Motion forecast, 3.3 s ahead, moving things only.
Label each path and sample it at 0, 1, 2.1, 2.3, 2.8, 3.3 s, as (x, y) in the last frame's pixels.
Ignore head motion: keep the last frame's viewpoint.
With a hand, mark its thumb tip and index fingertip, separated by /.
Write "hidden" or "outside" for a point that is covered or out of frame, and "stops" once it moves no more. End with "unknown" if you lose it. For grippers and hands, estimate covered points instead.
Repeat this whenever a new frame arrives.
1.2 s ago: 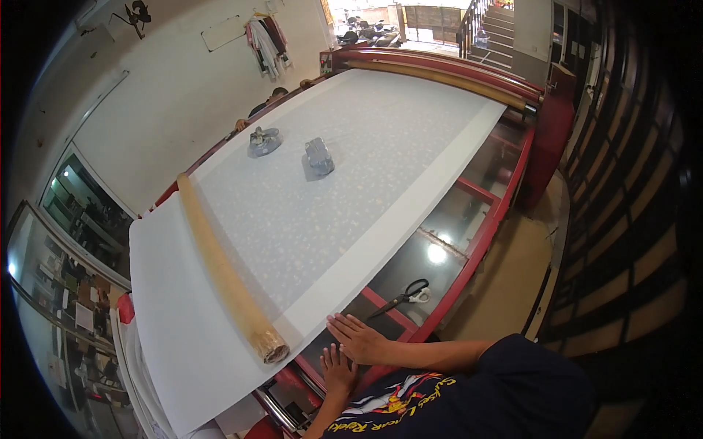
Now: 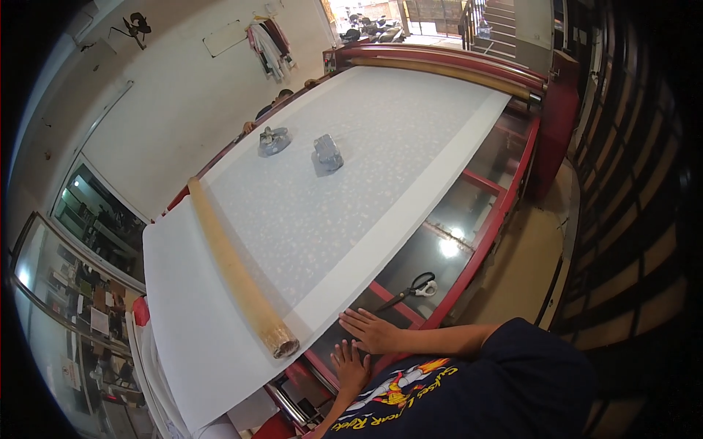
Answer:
right hand: (360, 345)/(347, 322) (372, 344)/(359, 322) (370, 349)/(358, 324) (367, 345)/(356, 320) (371, 345)/(358, 321) (397, 310)/(393, 294)

